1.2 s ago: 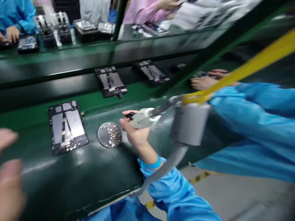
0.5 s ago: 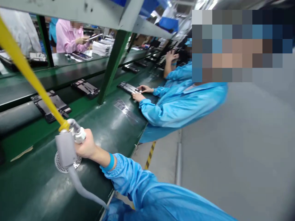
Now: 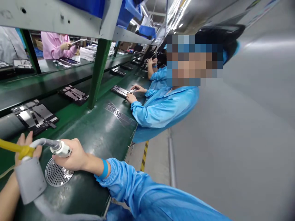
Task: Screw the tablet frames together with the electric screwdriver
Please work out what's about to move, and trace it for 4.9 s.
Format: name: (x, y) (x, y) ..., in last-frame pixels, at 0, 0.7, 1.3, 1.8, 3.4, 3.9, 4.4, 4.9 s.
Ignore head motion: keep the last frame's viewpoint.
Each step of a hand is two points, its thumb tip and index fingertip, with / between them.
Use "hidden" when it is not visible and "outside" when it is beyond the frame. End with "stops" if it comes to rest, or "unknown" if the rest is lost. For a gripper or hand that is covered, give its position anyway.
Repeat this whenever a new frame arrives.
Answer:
pale green electric screwdriver: (62, 149) (54, 165) (54, 165) (31, 177) (40, 199) (40, 199) (51, 196) (62, 192)
black tablet frame with silver panels: (35, 115) (30, 118) (19, 125) outside hidden hidden outside outside
left hand: (38, 141)/(29, 130) (44, 133)/(30, 128) (28, 134)/(13, 129) outside unknown
right hand: (50, 159)/(55, 154) (62, 177)/(51, 150) (104, 125)/(100, 101) (24, 200)/(23, 155) outside/(31, 218) outside/(28, 218) unknown

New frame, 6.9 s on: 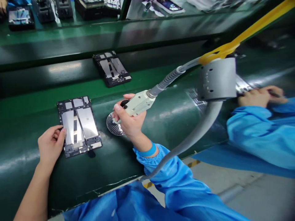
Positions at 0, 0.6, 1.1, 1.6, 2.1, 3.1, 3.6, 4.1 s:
pale green electric screwdriver: (137, 104) (128, 106) (147, 107) (145, 123) (141, 122) (131, 125) (129, 131) (155, 105)
black tablet frame with silver panels: (79, 126) (80, 124) (81, 123) (81, 124) (82, 119) (83, 119) (83, 119) (81, 122)
left hand: (65, 130)/(63, 127) (89, 151)/(94, 150) (97, 147)/(100, 145) (101, 147)/(102, 145) (103, 144)/(103, 140) (103, 143)/(105, 141) (103, 143)/(103, 142) (79, 131)/(78, 127)
right hand: (115, 106)/(124, 99) (109, 108)/(116, 99) (122, 110)/(132, 99) (118, 129)/(127, 115) (115, 126)/(123, 117) (108, 129)/(113, 117) (102, 137)/(111, 121) (132, 104)/(144, 97)

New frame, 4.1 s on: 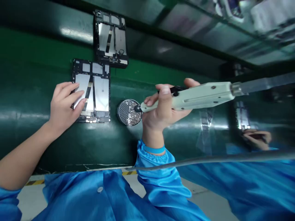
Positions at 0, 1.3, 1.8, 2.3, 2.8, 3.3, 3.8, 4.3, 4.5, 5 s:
pale green electric screwdriver: (196, 96) (184, 80) (175, 82) (207, 108) (162, 130) (176, 120) (190, 111) (198, 109) (191, 108) (194, 110)
black tablet frame with silver panels: (92, 91) (94, 100) stops
left hand: (85, 100)/(86, 95) (78, 97)/(77, 93) (79, 97)/(80, 93) (80, 99)/(82, 93) (81, 100)/(83, 93) (81, 100)/(83, 92) (94, 133)/(104, 125) (97, 133)/(101, 129) stops
right hand: (167, 87)/(185, 83) (158, 75)/(175, 67) (150, 77)/(163, 72) (160, 102)/(185, 93) (125, 125)/(145, 114) unknown

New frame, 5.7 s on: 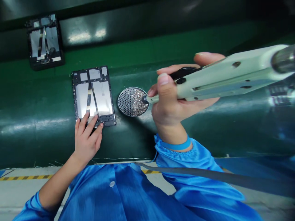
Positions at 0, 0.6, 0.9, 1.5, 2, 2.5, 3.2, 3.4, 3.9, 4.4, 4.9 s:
pale green electric screwdriver: (226, 75) (234, 72) (215, 77) (180, 85) (184, 84) (180, 85) (178, 83) (183, 81) (176, 84) (177, 83) (183, 83)
black tablet frame with silver panels: (93, 97) (94, 97) (91, 99) (85, 105) (87, 103) (86, 106) (40, 37) (35, 35) stops
black tablet frame with silver panels: (45, 42) (45, 42) (45, 42) (45, 42) (45, 42) (45, 42) (45, 42) (23, 43) outside outside (77, 87)
left hand: (98, 131)/(103, 126) (100, 132)/(103, 126) (98, 132)/(102, 126) (92, 130)/(99, 126) (93, 130)/(99, 126) (96, 131)/(100, 126) (56, 68)/(56, 67) unknown
right hand: (163, 75)/(189, 64) (167, 72)/(198, 53) (162, 76)/(188, 62) (143, 82)/(162, 72) (145, 81)/(166, 70) (144, 83)/(162, 72) (145, 79)/(165, 68) (146, 79)/(166, 66) (144, 80)/(162, 69) (144, 81)/(162, 69) (145, 81)/(165, 70)

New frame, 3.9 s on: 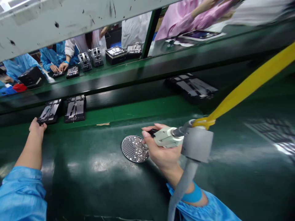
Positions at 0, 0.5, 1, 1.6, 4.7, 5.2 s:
pale green electric screwdriver: (166, 138) (166, 137) (168, 138) (175, 139) (148, 119) (157, 123)
black tablet frame with silver panels: (49, 112) (58, 113) (94, 139) (99, 138) (100, 134) (100, 134)
left hand: (41, 111)/(43, 113) (52, 121)/(52, 119) (94, 155)/(92, 148) (110, 156)/(111, 154) unknown
right hand: (141, 133)/(152, 126) (142, 134)/(153, 127) (142, 135)/(154, 128) (145, 135)/(157, 128) (130, 118)/(136, 115) (136, 121)/(145, 115)

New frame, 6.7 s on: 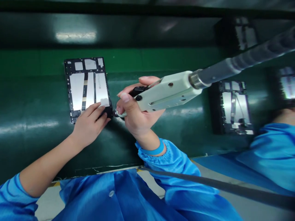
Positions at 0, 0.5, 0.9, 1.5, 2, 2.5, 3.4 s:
pale green electric screwdriver: (164, 93) (151, 95) (186, 70) (181, 67) (172, 68) (153, 97) (136, 110)
left hand: (108, 119)/(107, 116) (104, 118)/(104, 117) (78, 97)/(75, 86) (81, 98)/(75, 87) (80, 98)/(76, 88) (83, 100)/(80, 91) (89, 106)/(91, 105)
right hand: (122, 97)/(137, 85) (117, 99)/(135, 81) (155, 65)/(173, 57) (148, 68)/(165, 58) (142, 70)/(158, 61) (116, 99)/(133, 85) (100, 111)/(115, 98)

